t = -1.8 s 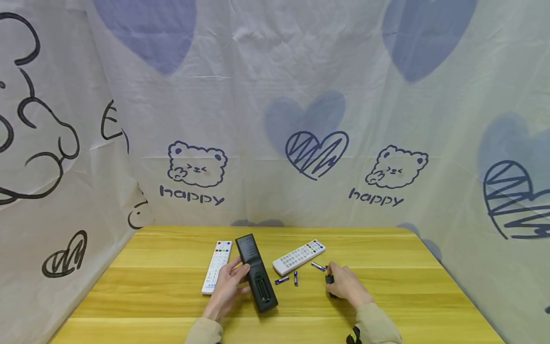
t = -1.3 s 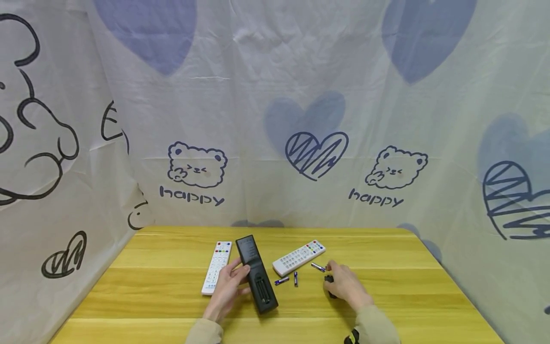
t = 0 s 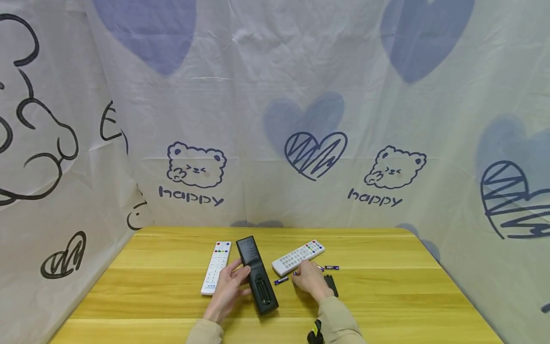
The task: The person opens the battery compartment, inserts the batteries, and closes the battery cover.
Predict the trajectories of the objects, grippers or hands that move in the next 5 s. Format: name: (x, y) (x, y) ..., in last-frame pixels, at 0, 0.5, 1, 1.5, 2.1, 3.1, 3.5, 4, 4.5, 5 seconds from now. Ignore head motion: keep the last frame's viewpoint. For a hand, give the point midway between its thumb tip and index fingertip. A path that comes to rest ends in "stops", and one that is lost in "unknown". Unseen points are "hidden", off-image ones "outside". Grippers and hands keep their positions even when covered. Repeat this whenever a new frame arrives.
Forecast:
blue and silver battery: (296, 274) (300, 281) (296, 284) (286, 285) (275, 290) (271, 291) stops
right hand: (296, 273) (295, 282) (292, 278) (285, 274) (272, 280) (267, 285) stops

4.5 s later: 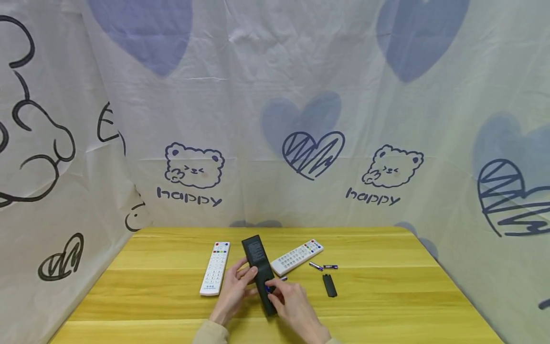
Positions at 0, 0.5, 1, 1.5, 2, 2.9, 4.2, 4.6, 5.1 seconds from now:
right hand: (265, 284) (265, 285) (265, 285) (265, 283) (264, 282) (267, 283) (270, 286) (280, 276) (280, 276)

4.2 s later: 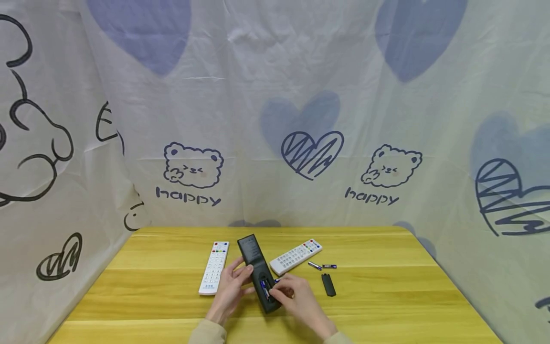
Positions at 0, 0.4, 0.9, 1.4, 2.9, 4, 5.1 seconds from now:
blue and silver battery: (277, 280) (277, 280) (277, 280) (278, 279) (290, 284) (290, 275) (279, 287)
right hand: (269, 286) (279, 275) (279, 276) (271, 277) (286, 279) (289, 273) (280, 286)

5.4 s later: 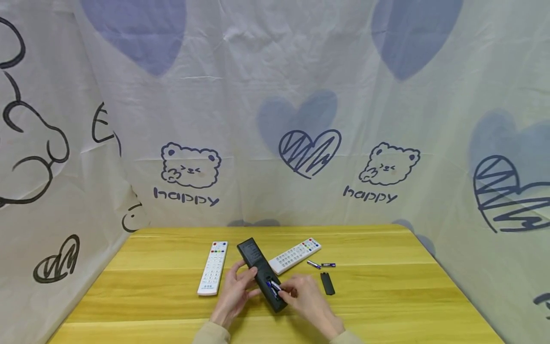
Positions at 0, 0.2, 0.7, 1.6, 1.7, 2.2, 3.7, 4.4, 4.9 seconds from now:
right hand: (277, 285) (276, 285) (275, 286) (278, 284) (278, 284) (281, 283) (282, 279) (317, 267) (318, 268)

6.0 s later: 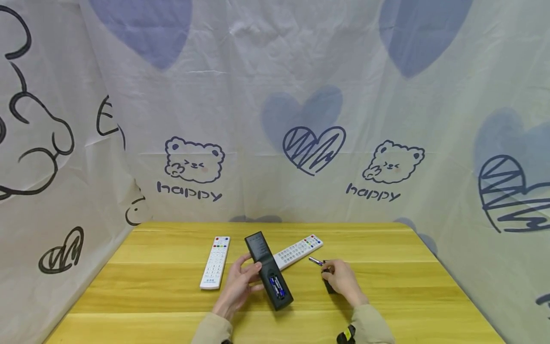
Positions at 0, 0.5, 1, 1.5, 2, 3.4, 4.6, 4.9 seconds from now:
black battery cover: (329, 281) (315, 274) (303, 271) (289, 276) (281, 282) (280, 288) stops
right hand: (318, 266) (310, 260) (300, 256) (284, 260) (277, 264) (273, 271) stops

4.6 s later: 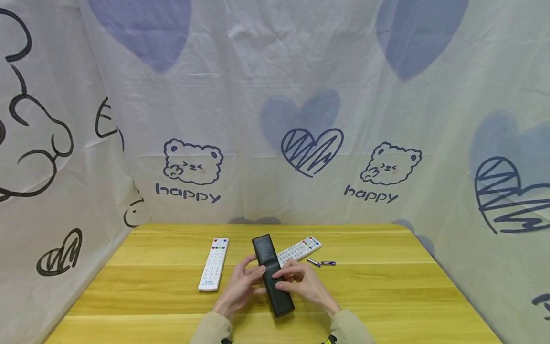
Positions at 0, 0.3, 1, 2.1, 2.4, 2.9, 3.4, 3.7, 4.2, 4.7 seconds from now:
black remote control: (272, 275) (272, 275) (274, 278) (261, 267) (257, 263) (248, 260) (244, 259) (241, 261) stops
black battery cover: (279, 291) (279, 291) (281, 295) (270, 283) hidden hidden hidden hidden hidden hidden
left hand: (263, 256) (263, 256) (264, 258) (254, 248) (254, 246) (252, 242) (247, 243) (244, 245) (246, 248) (246, 243)
right hand: (273, 274) (273, 274) (277, 270) (295, 267) (299, 266) (303, 266) (304, 267) stops

